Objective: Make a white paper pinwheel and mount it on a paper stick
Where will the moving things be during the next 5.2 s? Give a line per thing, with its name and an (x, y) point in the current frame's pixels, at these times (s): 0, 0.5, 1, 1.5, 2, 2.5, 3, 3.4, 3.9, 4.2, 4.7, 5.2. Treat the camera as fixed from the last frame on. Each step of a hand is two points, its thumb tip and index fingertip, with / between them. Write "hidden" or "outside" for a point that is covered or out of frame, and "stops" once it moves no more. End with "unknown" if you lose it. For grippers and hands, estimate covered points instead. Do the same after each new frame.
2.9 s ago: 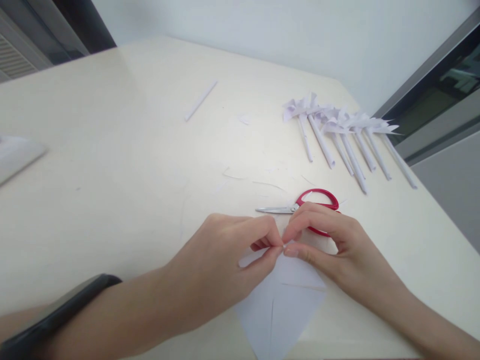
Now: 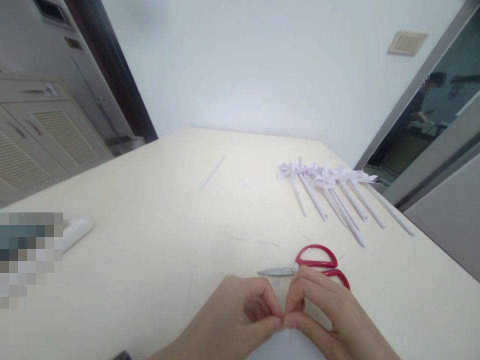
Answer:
white paper square with diagonal slits: (286, 347) outside outside (287, 359) outside outside outside outside outside outside (261, 354) (261, 355)
red-handled scissors: (303, 269) (303, 269) (303, 269) (303, 269) (303, 269) (303, 269) (303, 269) (303, 269) (303, 269) (303, 269) (305, 270) (330, 279)
left hand: (286, 325)/(278, 332) (283, 310)/(282, 321) (282, 311)/(280, 318) (290, 324)/(279, 329) (302, 355)/(285, 347) (306, 338)/(291, 342) (290, 325)/(285, 333) (289, 320)/(290, 338) (287, 314)/(291, 325) (285, 317)/(289, 323) (275, 286)/(277, 296) (274, 288)/(276, 297)
right hand: (288, 309)/(295, 325) (296, 300)/(298, 316) (296, 307)/(298, 318) (295, 318)/(301, 330) (296, 331)/(297, 344) (303, 328)/(297, 353) (306, 321)/(298, 335) (300, 318)/(297, 327) (300, 316)/(299, 321) (298, 317)/(298, 323) (322, 281)/(318, 274) (306, 295)/(323, 278)

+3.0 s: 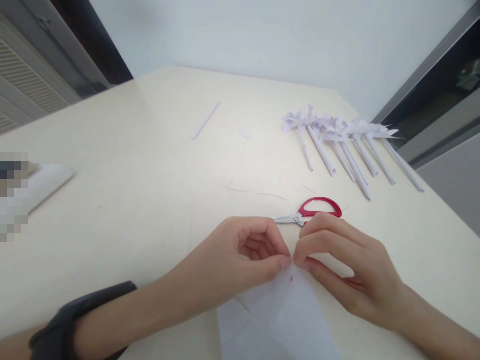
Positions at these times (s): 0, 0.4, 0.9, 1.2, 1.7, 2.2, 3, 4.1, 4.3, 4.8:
white paper square with diagonal slits: (271, 322) (273, 320) (273, 310) (266, 290) (262, 285) (262, 287) (265, 286) (258, 285) (254, 287) (261, 286)
red-handled scissors: (304, 217) (304, 217) (304, 217) (304, 217) (305, 219) (339, 223) (309, 235) (306, 244) (306, 244) (323, 217)
left hand: (292, 262)/(285, 269) (290, 258)/(291, 272) (288, 253)/(292, 262) (286, 255)/(289, 260) (277, 228)/(279, 237) (277, 229)/(280, 237) (283, 235)/(285, 240) (277, 235)/(279, 235) (280, 235)/(282, 236) (278, 225)/(280, 231)
right hand: (307, 259)/(300, 270) (301, 256)/(299, 263) (301, 255)/(300, 259) (298, 256)/(300, 260) (321, 229)/(318, 223) (309, 238)/(330, 222) (296, 246)/(308, 239) (299, 248)/(307, 244) (307, 248)/(313, 248) (297, 230)/(307, 232)

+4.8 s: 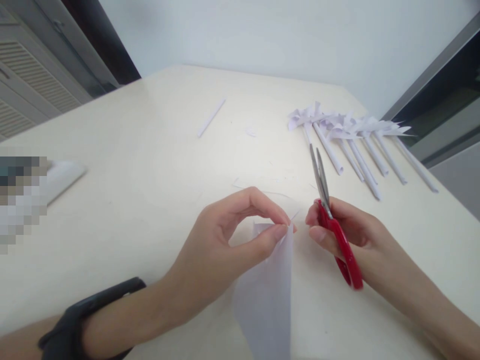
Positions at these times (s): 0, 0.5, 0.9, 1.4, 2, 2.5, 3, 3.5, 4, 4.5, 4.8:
white paper square with diagonal slits: (266, 285) (271, 260) (269, 247) (284, 295) (284, 296) (282, 296) (282, 304) (281, 305) (280, 307) (283, 305) (283, 303)
red-handled scissors: (330, 216) (318, 209) (329, 210) (314, 219) (303, 215) stops
left hand: (284, 223)/(286, 229) (272, 210)/(268, 209) (262, 203)/(262, 196) (284, 246)/(285, 225) (288, 251)/(290, 257) (284, 251)/(292, 261) (291, 251)/(293, 264) (282, 251)/(292, 264) (287, 253)/(293, 266) (287, 252)/(295, 263) (287, 251)/(291, 260)
right hand: (303, 229)/(313, 232) (315, 224)/(313, 220) (311, 238)/(321, 225) (310, 239)/(313, 234) (310, 225)/(309, 211) (304, 241)/(299, 247) (303, 249)/(297, 253) (299, 250)/(292, 256) (293, 252)/(298, 255) (295, 249)/(298, 253) (294, 247)/(295, 255)

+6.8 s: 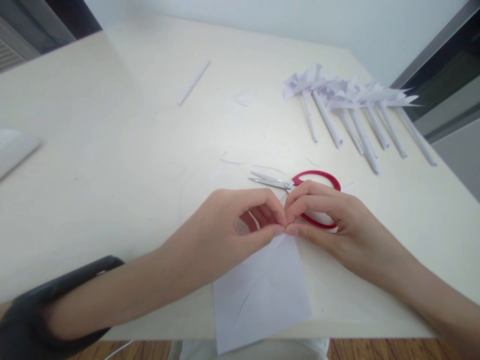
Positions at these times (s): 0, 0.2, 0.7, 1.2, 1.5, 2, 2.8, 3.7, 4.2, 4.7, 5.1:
white paper square with diagonal slits: (259, 280) (261, 278) (265, 278) (270, 279) (271, 280) (269, 282) (276, 307) (274, 310) (278, 297) (281, 290) (272, 280)
left hand: (285, 228)/(287, 234) (286, 232)/(284, 240) (287, 230)/(283, 239) (286, 233)/(284, 239) (287, 230)/(283, 242) (285, 233)/(283, 244) (290, 244)/(291, 255) (295, 240)/(292, 251) (289, 224)/(292, 234) (287, 223)/(294, 232) (290, 221)/(293, 222)
right hand: (287, 226)/(291, 235) (289, 224)/(290, 234) (289, 226)/(295, 235) (287, 230)/(295, 233) (287, 229)/(300, 237) (288, 228)/(299, 242) (299, 236)/(295, 240) (299, 243)/(296, 249) (298, 228)/(297, 227) (297, 220)/(296, 220) (295, 222)/(295, 223)

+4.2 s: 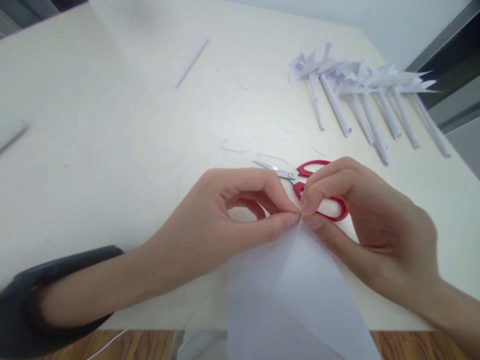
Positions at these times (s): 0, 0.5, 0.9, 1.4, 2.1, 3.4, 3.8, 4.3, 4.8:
white paper square with diagonal slits: (285, 290) (288, 282) (279, 272) (266, 265) (264, 268) (273, 237) (273, 240) (300, 242) (289, 262)
left hand: (297, 215)/(300, 225) (295, 213)/(302, 223) (298, 212)/(302, 213) (293, 204)/(298, 213) (293, 207)/(297, 217) (270, 169)/(268, 166) (296, 203)/(301, 203) (292, 209)/(285, 208) (298, 220)/(293, 222)
right hand: (306, 219)/(306, 218) (305, 211)/(305, 210) (302, 213)/(304, 214) (298, 213)/(306, 215) (295, 219)/(303, 214) (329, 215)/(318, 232) (321, 225)/(316, 235) (319, 194)/(317, 197) (300, 213)/(299, 215)

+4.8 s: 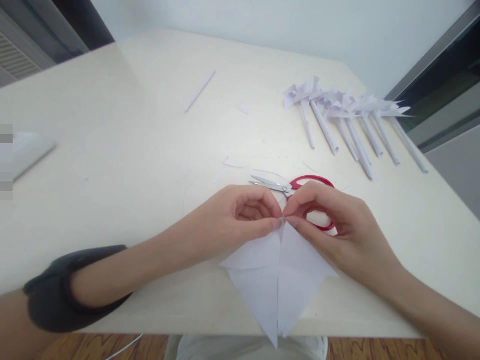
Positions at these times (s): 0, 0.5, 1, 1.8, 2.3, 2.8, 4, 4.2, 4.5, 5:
white paper square with diagonal slits: (279, 264) (275, 263) (267, 261) (271, 262) (272, 265) (272, 264) (268, 258) (271, 257) (267, 276) (265, 287)
left hand: (287, 226)/(283, 228) (286, 226)/(282, 233) (282, 224)/(281, 236) (285, 224)/(285, 229) (289, 225)/(283, 233) (287, 224)/(284, 233) (283, 215)/(282, 223) (283, 217)/(284, 225) (287, 225)/(287, 234) (287, 231)/(291, 244)
right hand: (289, 220)/(288, 222) (287, 215)/(288, 221) (283, 223)/(294, 228) (286, 223)/(293, 227) (288, 223)/(293, 229) (289, 223)/(293, 229) (289, 227)/(294, 212) (291, 226)/(293, 219) (294, 228)/(291, 227) (296, 229)/(292, 240)

